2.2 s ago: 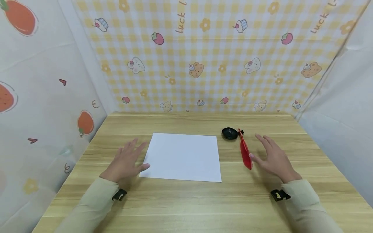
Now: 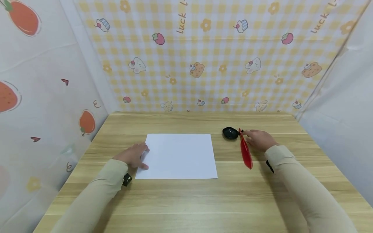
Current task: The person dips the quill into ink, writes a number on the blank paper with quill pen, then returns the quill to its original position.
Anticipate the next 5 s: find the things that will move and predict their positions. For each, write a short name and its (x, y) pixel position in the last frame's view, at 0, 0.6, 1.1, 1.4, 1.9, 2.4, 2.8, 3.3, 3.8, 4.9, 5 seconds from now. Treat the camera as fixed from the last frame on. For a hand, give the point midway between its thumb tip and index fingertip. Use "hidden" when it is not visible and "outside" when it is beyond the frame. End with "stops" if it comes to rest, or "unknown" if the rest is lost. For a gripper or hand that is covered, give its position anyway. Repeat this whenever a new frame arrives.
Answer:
red feather quill pen: (245, 150) (245, 150) (243, 150) (244, 150) (243, 148) (241, 144) (238, 134) (242, 124) (251, 118) (260, 116) (262, 117)
right hand: (243, 138) (242, 140) (241, 142) (242, 142) (243, 140) (242, 138) (238, 135) (237, 130) (238, 124) (244, 121) (245, 121)

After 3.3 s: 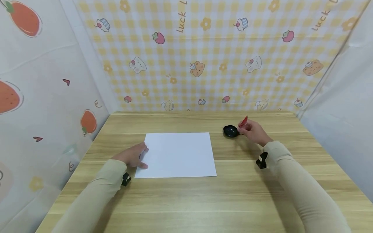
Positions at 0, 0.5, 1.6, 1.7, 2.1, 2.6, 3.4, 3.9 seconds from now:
red feather quill pen: (243, 122) (252, 116) (261, 114) (262, 116) (263, 123) (265, 123) (263, 125) (260, 123)
right hand: (237, 129) (239, 123) (245, 120) (245, 120) (246, 121) (243, 119) (237, 124) (236, 126)

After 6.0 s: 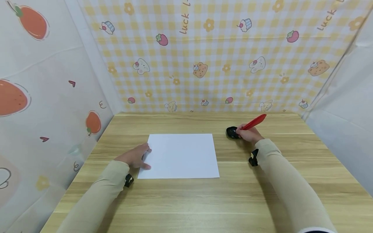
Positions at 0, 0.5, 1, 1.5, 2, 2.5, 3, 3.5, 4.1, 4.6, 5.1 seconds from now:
red feather quill pen: (252, 124) (253, 123) (255, 122) (253, 120) (246, 119) (240, 122) (232, 123) (222, 125) (211, 126) (202, 127) (196, 126)
right hand: (236, 132) (236, 131) (237, 129) (232, 128) (229, 128) (220, 128) (212, 130) (203, 132) (194, 133) (186, 133) (181, 134)

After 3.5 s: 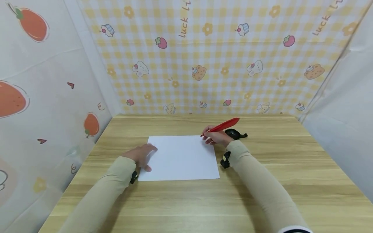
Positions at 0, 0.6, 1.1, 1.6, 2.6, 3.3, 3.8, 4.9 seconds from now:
red feather quill pen: (220, 127) (210, 129) (200, 129) (194, 128) (190, 128) (192, 128) (192, 128) (192, 131)
right hand: (202, 134) (192, 135) (185, 136) (180, 136) (178, 136) (178, 137) (177, 138) (175, 143)

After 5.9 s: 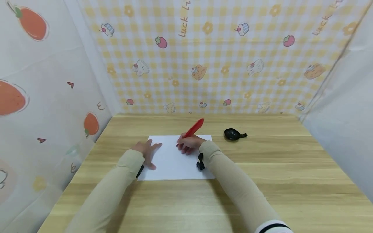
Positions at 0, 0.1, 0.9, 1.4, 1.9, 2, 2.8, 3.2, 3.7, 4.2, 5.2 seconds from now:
red feather quill pen: (191, 131) (191, 131) (191, 135) (191, 137) (192, 138) (192, 139) (192, 142) (193, 143) (194, 144) (194, 145) (197, 146)
right hand: (175, 144) (175, 145) (175, 149) (175, 152) (175, 155) (176, 156) (176, 159) (177, 162) (178, 166) (180, 168) (185, 170)

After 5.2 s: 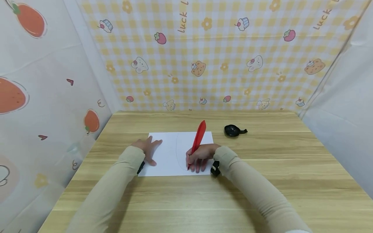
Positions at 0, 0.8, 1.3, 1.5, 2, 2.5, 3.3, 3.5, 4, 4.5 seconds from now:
red feather quill pen: (197, 142) (199, 141) (203, 137) (204, 136) (205, 134) (206, 134) (205, 132) stops
right hand: (186, 166) (190, 164) (193, 160) (194, 158) (194, 155) (195, 154) (193, 151) (193, 150) (190, 147) (188, 145)

